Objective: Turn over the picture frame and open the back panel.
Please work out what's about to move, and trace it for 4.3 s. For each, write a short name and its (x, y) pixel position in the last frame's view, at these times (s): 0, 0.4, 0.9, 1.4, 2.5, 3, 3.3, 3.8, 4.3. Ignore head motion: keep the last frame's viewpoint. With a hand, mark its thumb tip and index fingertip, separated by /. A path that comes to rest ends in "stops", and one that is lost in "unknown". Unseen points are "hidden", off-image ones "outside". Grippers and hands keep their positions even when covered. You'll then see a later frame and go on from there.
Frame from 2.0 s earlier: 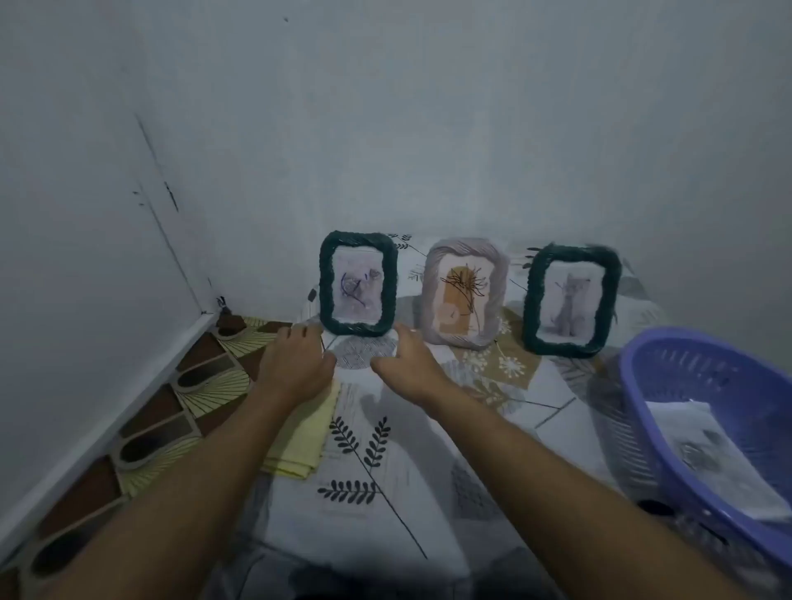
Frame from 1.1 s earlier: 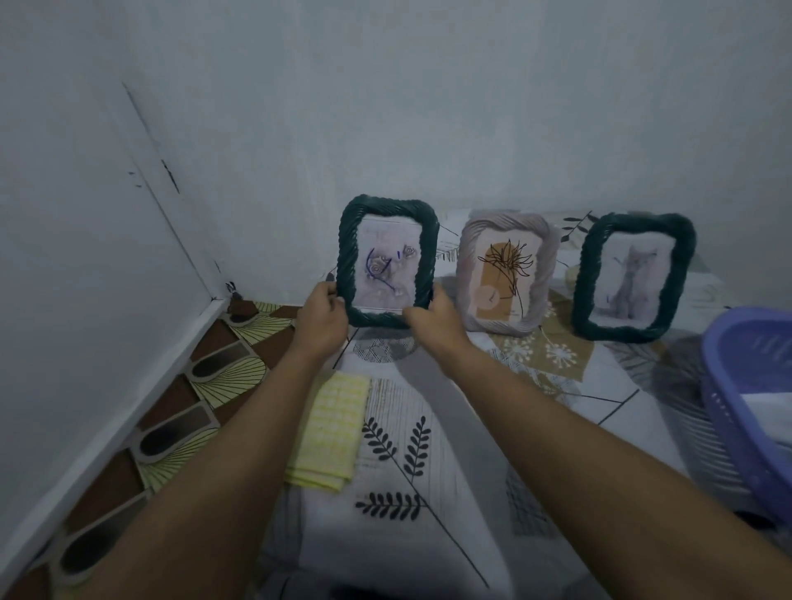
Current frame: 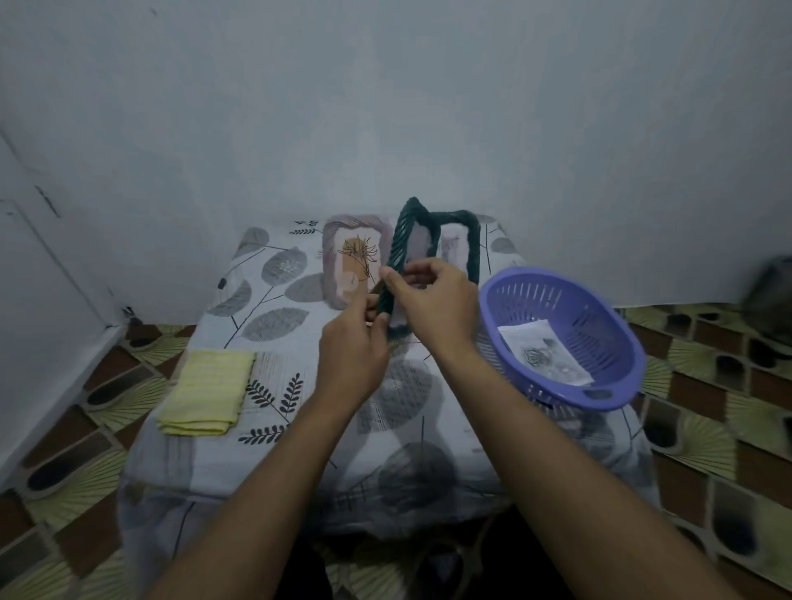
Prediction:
dark green picture frame: (408, 257) (413, 279) (378, 321) (376, 325) (378, 371) stops
brown cardboard back panel: hidden (405, 282) (378, 324) (375, 326) (378, 369) (376, 376) stops
left hand: (379, 309)/(379, 298) (407, 335)/(398, 321) (306, 305)/(319, 309) (326, 317)/(333, 311) (371, 381)/(347, 380) (371, 389)/(334, 372) (370, 376)/(342, 338) (352, 340)/(347, 333) (355, 331)/(354, 336)
right hand: (384, 262)/(401, 271) (408, 276)/(422, 273) (417, 294)/(411, 301) (421, 304)/(424, 305) (381, 387)/(421, 353) (385, 386)/(410, 345) (385, 385)/(385, 350) stops

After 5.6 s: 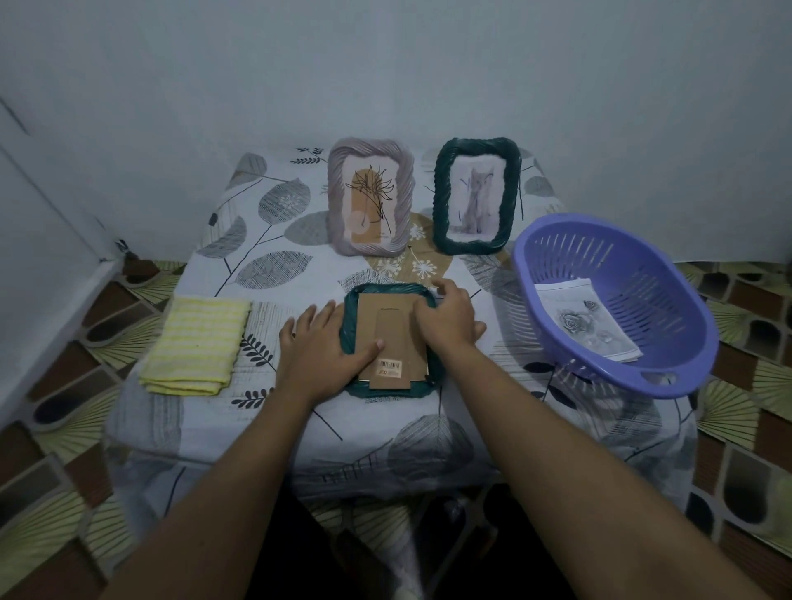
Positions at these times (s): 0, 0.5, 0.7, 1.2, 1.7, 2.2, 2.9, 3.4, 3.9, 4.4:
left hand: (380, 338)/(342, 300) (380, 338)/(343, 299) (380, 337)/(343, 299) (381, 338)/(343, 301) (357, 325)/(346, 308) (361, 404)/(354, 376) (361, 396)/(361, 378) (366, 356)/(353, 348) (377, 348)/(338, 310) (378, 349)/(339, 309)
right hand: (421, 295)/(429, 281) (424, 285)/(425, 286) (432, 288)/(427, 284) (414, 316)/(424, 283) (405, 334)/(401, 308) (405, 335)/(400, 309) (405, 334)/(400, 311) (405, 334)/(400, 311) (403, 335)/(399, 311) (425, 364)/(445, 337)

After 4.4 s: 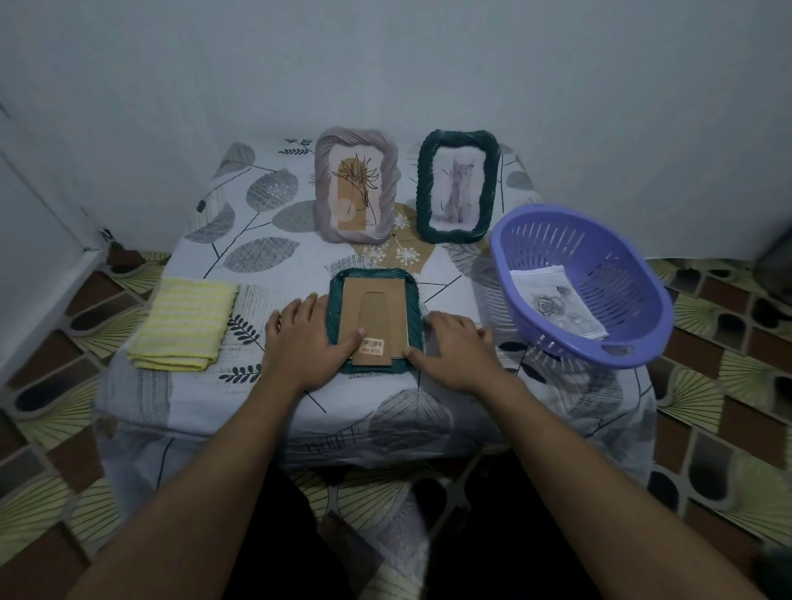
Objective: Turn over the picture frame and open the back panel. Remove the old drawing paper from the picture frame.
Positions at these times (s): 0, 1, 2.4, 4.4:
brown cardboard back panel: (374, 319) (374, 319) (370, 308) (273, 319)
left hand: (361, 327)/(324, 292) (360, 327)/(320, 287) (340, 315)/(340, 310) (281, 334)/(248, 337)
right hand: (405, 342)/(425, 318) (410, 338)/(422, 317) (397, 308)/(394, 296) (302, 324)/(294, 326)

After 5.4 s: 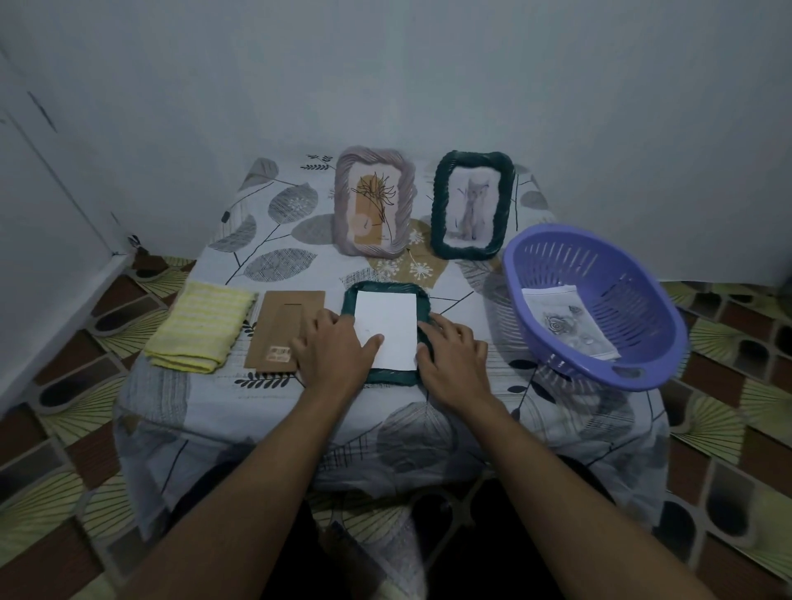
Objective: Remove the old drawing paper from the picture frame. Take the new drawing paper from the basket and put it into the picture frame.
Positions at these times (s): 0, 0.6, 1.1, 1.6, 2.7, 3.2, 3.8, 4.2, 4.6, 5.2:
white paper with faint drawing: (385, 330) (393, 326) (404, 303) (464, 297) (507, 330) stops
white paper with gray flower sketch: (568, 323) (568, 323) (568, 323) (568, 323) (568, 323) (564, 315) (558, 310) (565, 277) (462, 233) (376, 314)
left hand: (379, 330)/(350, 320) (372, 319)/(366, 304) (373, 291)/(376, 279) (432, 298)/(434, 289) (476, 310)/(481, 306) (519, 287)/(506, 288) (519, 288)/(509, 284) (516, 277)/(501, 278) (442, 272)/(448, 268) (354, 315)/(344, 299)
right hand: (421, 341)/(420, 320) (420, 340)/(419, 320) (449, 315)/(440, 284) (518, 310)/(517, 296) (550, 293)/(539, 288) (543, 336)/(560, 339) (550, 338)/(567, 333) (566, 290)/(572, 300) (465, 256)/(476, 267) (394, 320)/(409, 333)

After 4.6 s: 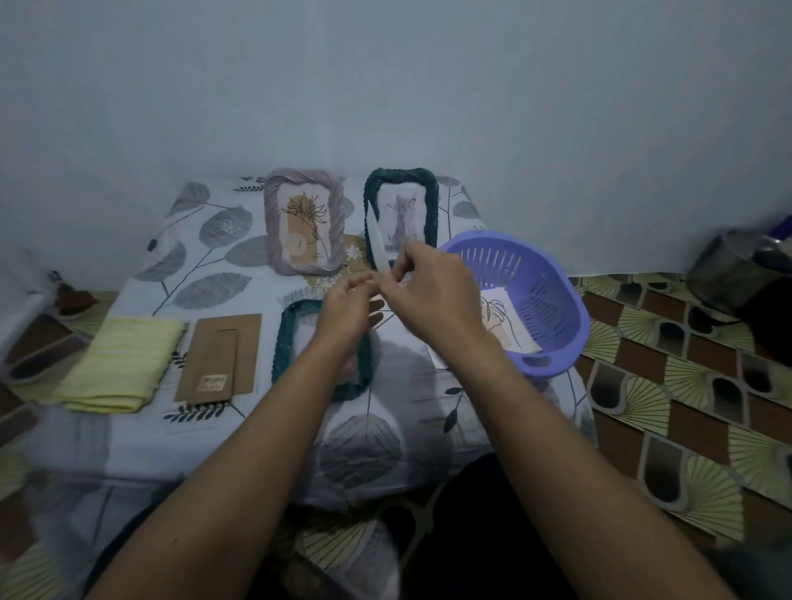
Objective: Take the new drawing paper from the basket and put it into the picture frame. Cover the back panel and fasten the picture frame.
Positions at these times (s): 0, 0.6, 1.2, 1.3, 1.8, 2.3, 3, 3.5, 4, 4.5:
brown cardboard back panel: (219, 356) (219, 356) (219, 356) (219, 356) (219, 356) (219, 356) (225, 354) (222, 355) (221, 355) (217, 327)
white paper with gray flower sketch: (377, 247) (309, 332) (325, 349) stops
left hand: (373, 285)/(379, 281) (291, 335)/(279, 320) (307, 348)/(292, 335) (302, 345)/(293, 328) (306, 331)/(301, 313) (304, 332)/(301, 313) (217, 340)/(218, 339) (209, 361)/(207, 372) (192, 367)/(180, 358) (183, 328)/(200, 319)
right hand: (386, 268)/(397, 279) (330, 336)/(345, 348) (346, 357)/(357, 327) (346, 355)/(353, 325) (344, 354)/(350, 323) (344, 353)/(348, 323) (260, 351)/(253, 329) (216, 321)/(217, 342) (227, 321)/(229, 335) (243, 316)/(235, 328)

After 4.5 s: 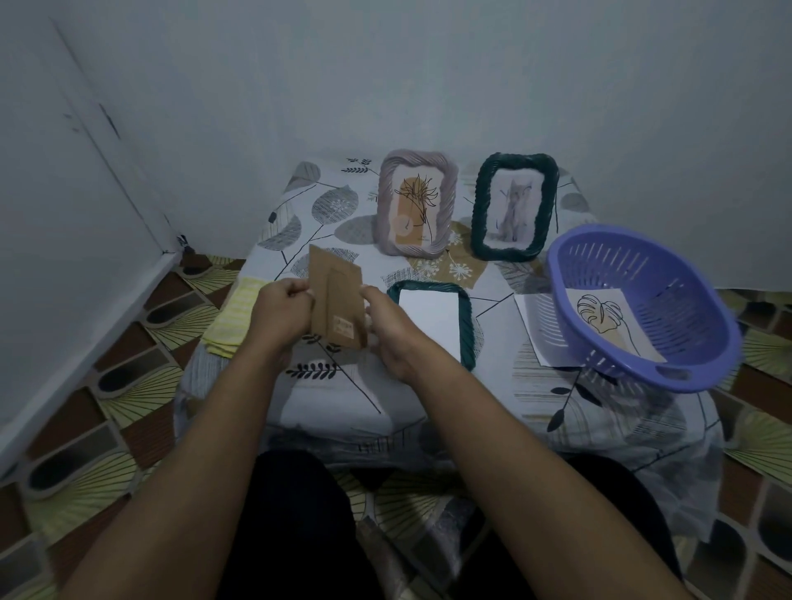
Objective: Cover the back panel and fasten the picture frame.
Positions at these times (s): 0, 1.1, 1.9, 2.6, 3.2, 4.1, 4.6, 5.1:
brown cardboard back panel: (337, 297) (429, 324) (428, 329) stops
left hand: (309, 294)/(324, 287) (402, 316)/(396, 310) (403, 324)/(397, 328) (401, 325)/(397, 323) (408, 330)/(390, 329) (405, 285)/(402, 282) (402, 286)/(403, 285) (393, 280)/(405, 284)
right hand: (363, 289)/(350, 300) (459, 319)/(457, 315) (458, 321)/(459, 314) (454, 319)/(459, 314) (425, 329)/(430, 299) stops

